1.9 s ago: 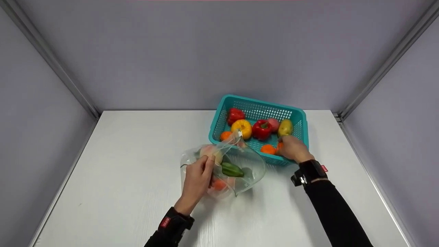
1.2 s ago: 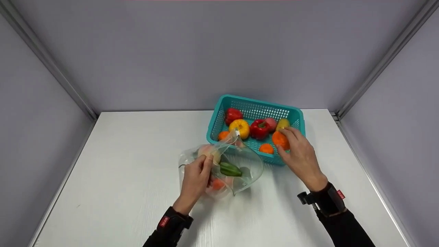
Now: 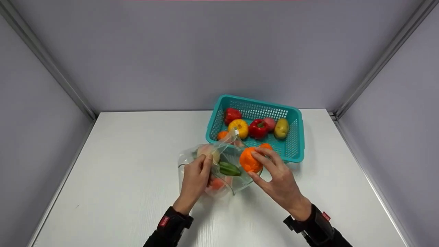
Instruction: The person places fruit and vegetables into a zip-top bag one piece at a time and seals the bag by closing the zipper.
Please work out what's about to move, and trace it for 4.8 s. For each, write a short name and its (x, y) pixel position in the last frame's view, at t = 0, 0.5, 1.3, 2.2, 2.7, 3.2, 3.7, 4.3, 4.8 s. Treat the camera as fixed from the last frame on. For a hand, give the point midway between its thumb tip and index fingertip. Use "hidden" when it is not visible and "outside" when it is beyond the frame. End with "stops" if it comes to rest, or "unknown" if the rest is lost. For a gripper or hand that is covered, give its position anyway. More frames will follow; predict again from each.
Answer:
orange tangerine: (252, 160) (240, 165) (232, 169) (224, 167) stops
orange tangerine: (265, 148) (265, 148) (265, 148) (265, 148) (265, 148) (265, 148) (266, 146) (266, 144) (268, 135)
right hand: (250, 164) (235, 170) (228, 168) (270, 138) (265, 136) (263, 139) (262, 143) (265, 147) (265, 134)

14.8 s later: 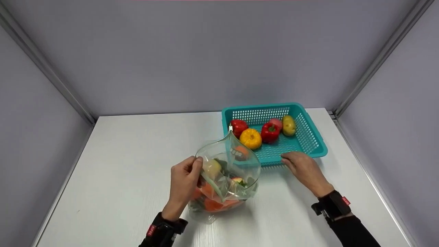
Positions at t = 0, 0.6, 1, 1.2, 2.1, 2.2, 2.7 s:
clear zip-top bag: (224, 177) (215, 169) stops
orange tangerine: (241, 153) (241, 153) (241, 153) (241, 153) (241, 150) (242, 145) (251, 139)
left hand: (200, 166) (192, 158) stops
right hand: (280, 159) (263, 152) (244, 147) (237, 148) (239, 145) (239, 142) (249, 138)

